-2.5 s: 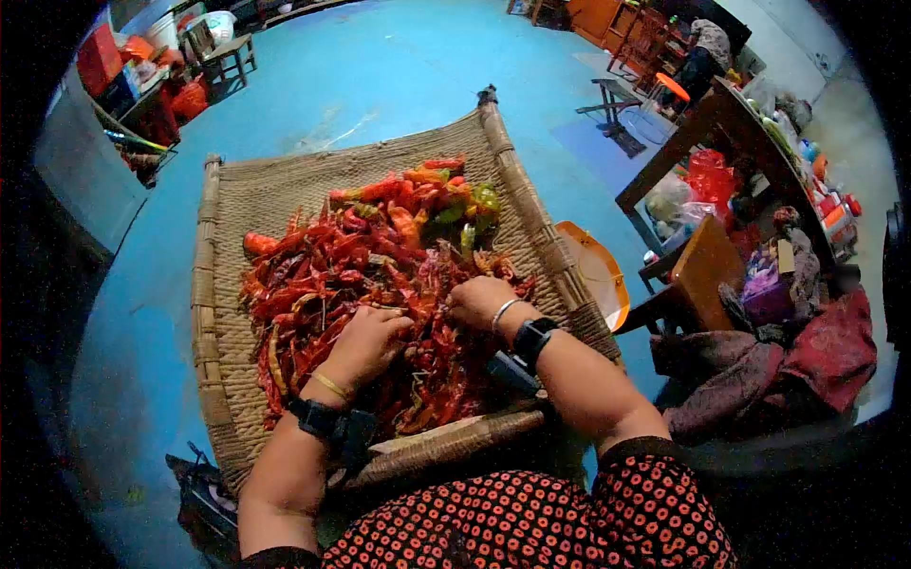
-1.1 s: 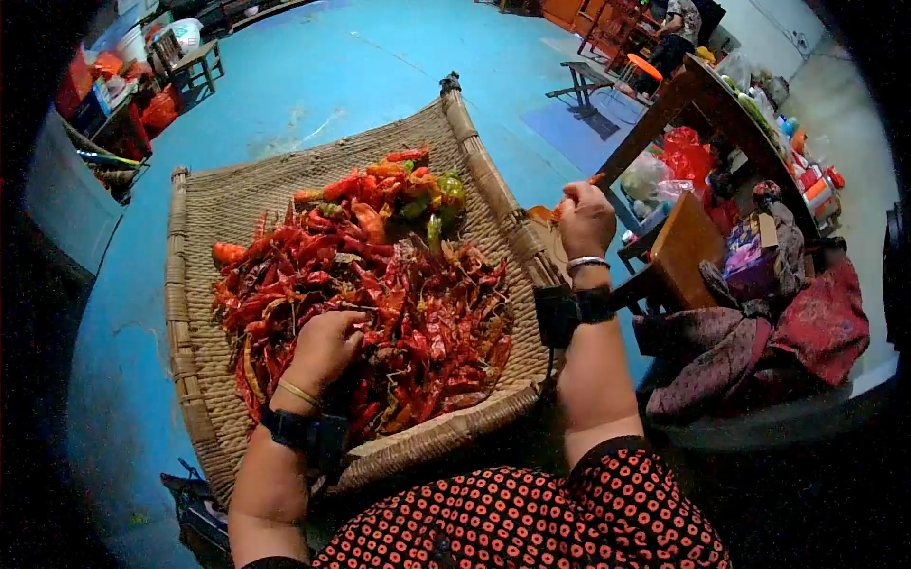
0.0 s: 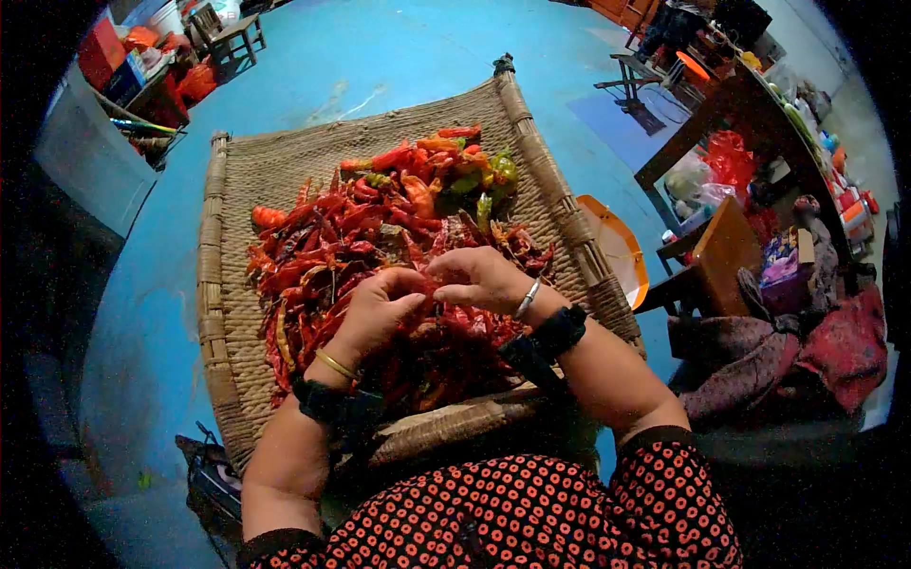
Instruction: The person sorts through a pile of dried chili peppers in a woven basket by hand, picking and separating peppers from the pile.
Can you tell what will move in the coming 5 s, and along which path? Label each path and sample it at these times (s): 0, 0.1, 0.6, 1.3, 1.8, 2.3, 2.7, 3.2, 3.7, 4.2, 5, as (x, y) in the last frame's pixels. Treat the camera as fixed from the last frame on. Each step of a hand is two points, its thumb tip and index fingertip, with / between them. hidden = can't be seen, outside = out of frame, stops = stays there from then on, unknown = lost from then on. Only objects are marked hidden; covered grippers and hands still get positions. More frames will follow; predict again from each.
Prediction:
dried red chili pepper: (430, 286) (428, 287) (440, 269) hidden hidden hidden hidden hidden hidden hidden hidden
dried red chili pepper: hidden hidden hidden hidden hidden (476, 225) (640, 216) hidden hidden hidden hidden
dried red chili pepper: hidden hidden hidden hidden hidden hidden hidden (422, 283) (616, 165) hidden hidden
left hand: (420, 290)/(423, 275) (426, 295)/(424, 281) (415, 281)/(416, 269) (416, 308)/(416, 289) (416, 326)/(422, 304) (407, 287)/(406, 275) (414, 287)/(414, 284) (422, 283)/(423, 280) (428, 325)/(429, 306) (436, 374)/(437, 368) (412, 292)/(411, 278)
right hand: (440, 291)/(431, 267) (437, 291)/(433, 274) (468, 255)/(465, 250) (476, 267)/(461, 248) (459, 282)/(455, 277) (491, 236)/(486, 226) (622, 183)/(600, 176) (433, 301)/(430, 283) (595, 162)/(588, 166) (461, 354)/(449, 347) (455, 275)/(446, 273)

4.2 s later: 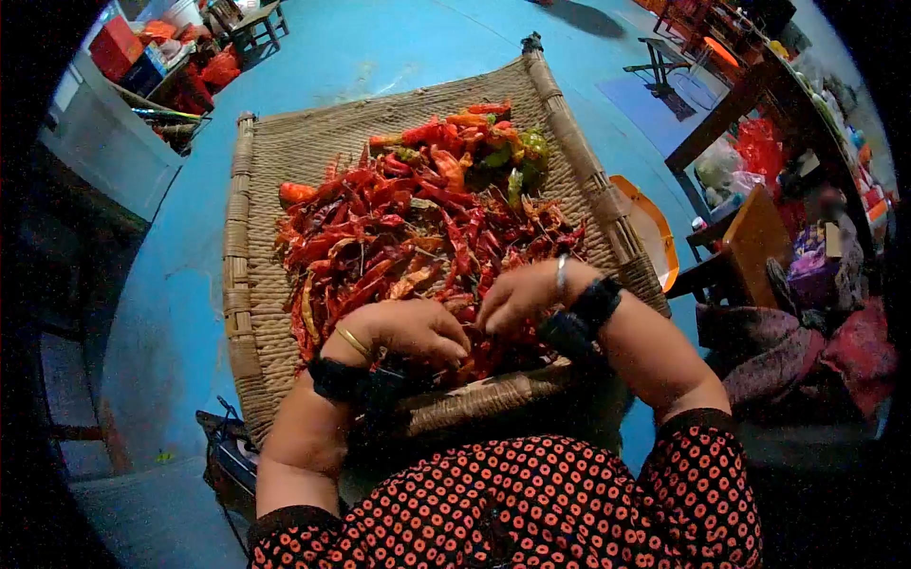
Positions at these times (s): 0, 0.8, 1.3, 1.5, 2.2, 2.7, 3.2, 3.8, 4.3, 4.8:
dried red chili pepper: hidden (482, 286) (593, 153) hidden hidden hidden hidden hidden hidden hidden
left hand: (463, 348)/(464, 342) (441, 265)/(440, 250) (443, 265)/(437, 226) (442, 265)/(436, 229) (445, 254)/(446, 245) (442, 293)/(448, 285) (459, 273)/(455, 261) (367, 234)/(345, 212) (422, 271)/(435, 260) (409, 270)/(424, 261)
right hand: (490, 328)/(477, 322) (486, 247)/(477, 245) (606, 158)/(606, 150) (633, 165)/(643, 154) (499, 200)/(490, 209) (634, 140)/(606, 143) (468, 268)/(464, 253) (679, 186)/(665, 172) (480, 246)/(471, 218) (507, 244)/(505, 240)

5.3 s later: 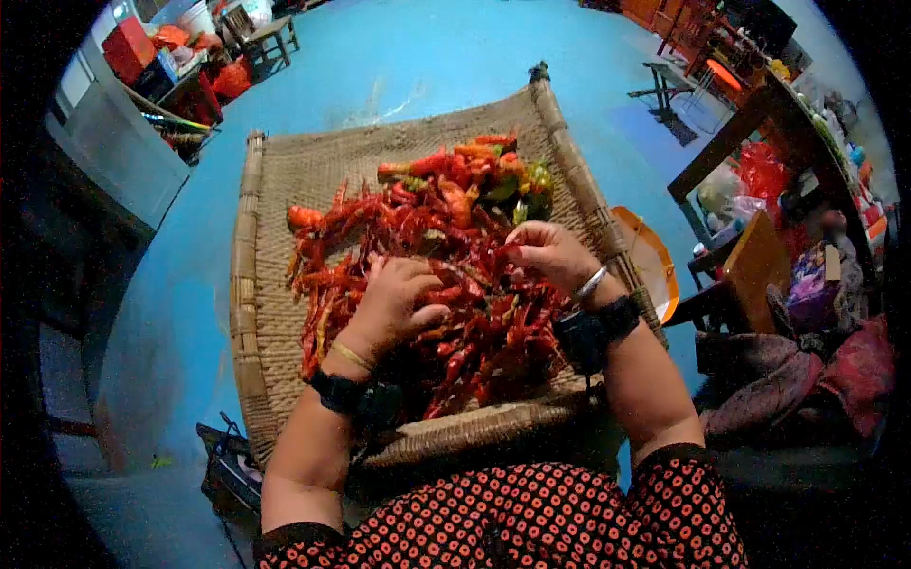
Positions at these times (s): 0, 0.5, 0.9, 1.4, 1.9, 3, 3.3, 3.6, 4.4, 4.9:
dried red chili pepper: (505, 253) (566, 194) hidden hidden hidden hidden hidden hidden hidden hidden
thin dried red chili pepper: hidden hidden hidden (467, 288) (611, 168) hidden hidden hidden hidden hidden
dried red chili pepper: hidden hidden hidden hidden hidden hidden (512, 274) (566, 220) hidden hidden
dried red chili pepper: hidden hidden hidden hidden hidden hidden hidden hidden (460, 285) (501, 219)
left hand: (440, 306)/(438, 279) (436, 310)/(435, 291) (435, 308)/(438, 298) (461, 304)/(461, 293) (445, 297)/(442, 284) (419, 294)/(414, 277) (418, 302)/(413, 292) (424, 290)/(423, 280) (448, 293)/(450, 278) (440, 297)/(442, 271)
right hand: (510, 247)/(509, 244) (577, 194)/(562, 203) (607, 187)/(590, 185) (470, 302)/(466, 282) (609, 182)/(597, 184) (493, 278)/(492, 269) (505, 241)/(499, 210) (576, 193)/(576, 176) (474, 296)/(471, 280) (527, 232)/(528, 231)

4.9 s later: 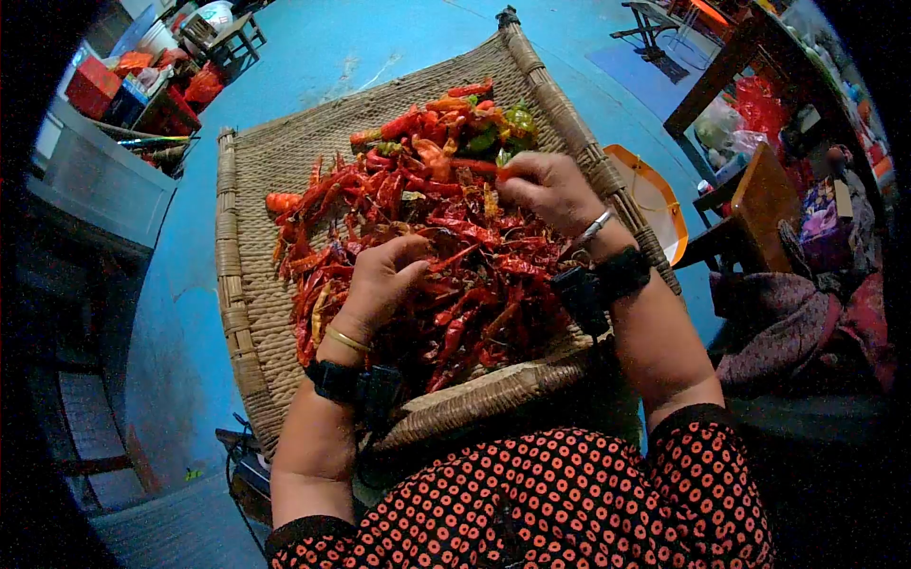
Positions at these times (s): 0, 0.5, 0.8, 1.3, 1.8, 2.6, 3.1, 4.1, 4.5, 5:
long dried red chili pepper: hidden hidden hidden (460, 241) (526, 126) hidden hidden hidden hidden hidden
dried orange chili pepper: hidden hidden hidden hidden hidden hidden hidden (460, 239) (557, 106) hidden
left hand: (425, 261)/(423, 233) (428, 290)/(430, 265) (423, 282)/(428, 263) (417, 263)/(414, 248) (412, 259)/(409, 246) (432, 255)/(431, 246) (433, 270)/(434, 252) (454, 263)/(457, 253) (443, 249)/(444, 266) (436, 246)/(448, 243)
right hand: (507, 178)/(509, 177) (612, 147)/(621, 128) (495, 228)/(487, 212) (484, 251)/(484, 237) (519, 162)/(520, 172) (453, 246)/(448, 231) (510, 182)/(508, 185) (476, 209)/(471, 213) (587, 117)/(579, 116) (569, 122)/(558, 133)

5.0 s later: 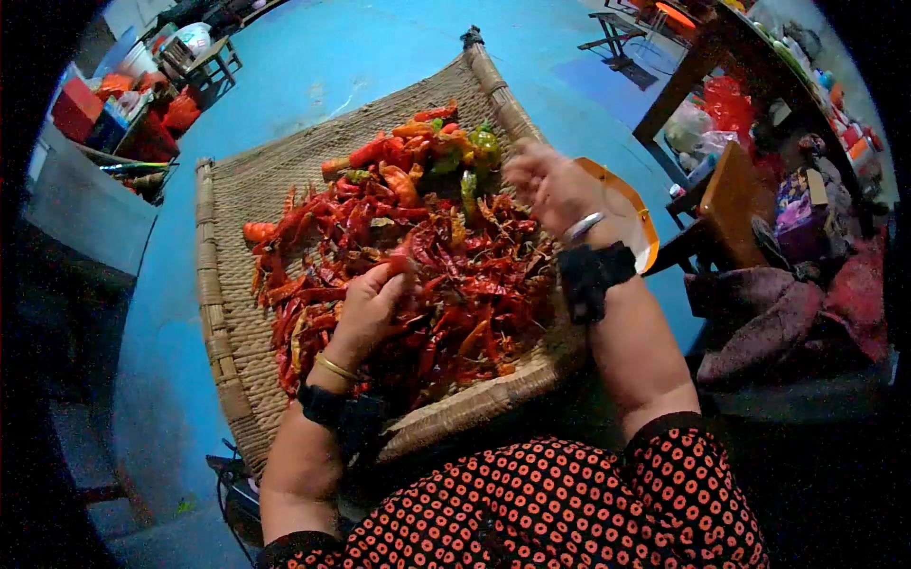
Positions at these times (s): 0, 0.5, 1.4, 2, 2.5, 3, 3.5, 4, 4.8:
dried red chili pepper: (400, 259) (439, 244) hidden hidden hidden hidden hidden hidden hidden
small dark chili piece: hidden hidden hidden (459, 217) (590, 136) hidden hidden hidden hidden
left hand: (403, 271)/(414, 267) (417, 285)/(423, 275) (324, 290)/(328, 278) (372, 296)/(374, 294) (384, 282)/(382, 280) (452, 376)/(464, 364) (404, 325)/(404, 312) (382, 278)/(381, 261) (386, 289)/(386, 281)
right hand: (525, 142)/(516, 153) (446, 201)/(444, 209) (459, 239)/(452, 228) (476, 208)/(470, 201) (594, 139)/(598, 130) (475, 306)/(459, 277) (425, 290)/(423, 269) (449, 223)/(437, 199) (447, 245)/(437, 233)

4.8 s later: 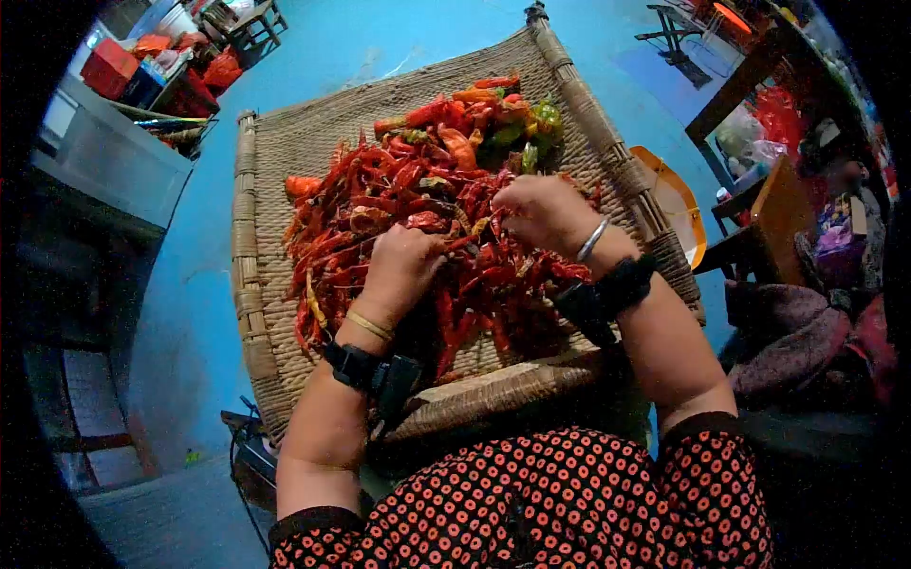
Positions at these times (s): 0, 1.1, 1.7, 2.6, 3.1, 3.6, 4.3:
curved dark red chili pepper: hidden (522, 143) (681, 114) hidden hidden hidden hidden
left hand: (437, 254)/(439, 246) (445, 246)/(438, 236) (451, 268)/(448, 258) (442, 317)/(452, 302) (472, 280)/(475, 267) (475, 264)/(479, 254) (481, 266)/(476, 207)
right hand: (508, 215)/(499, 201) (560, 144)/(553, 144) (695, 124)/(696, 124) (519, 236)/(505, 215) (523, 198)/(520, 204) (642, 112)/(658, 109) (479, 249)/(477, 246)

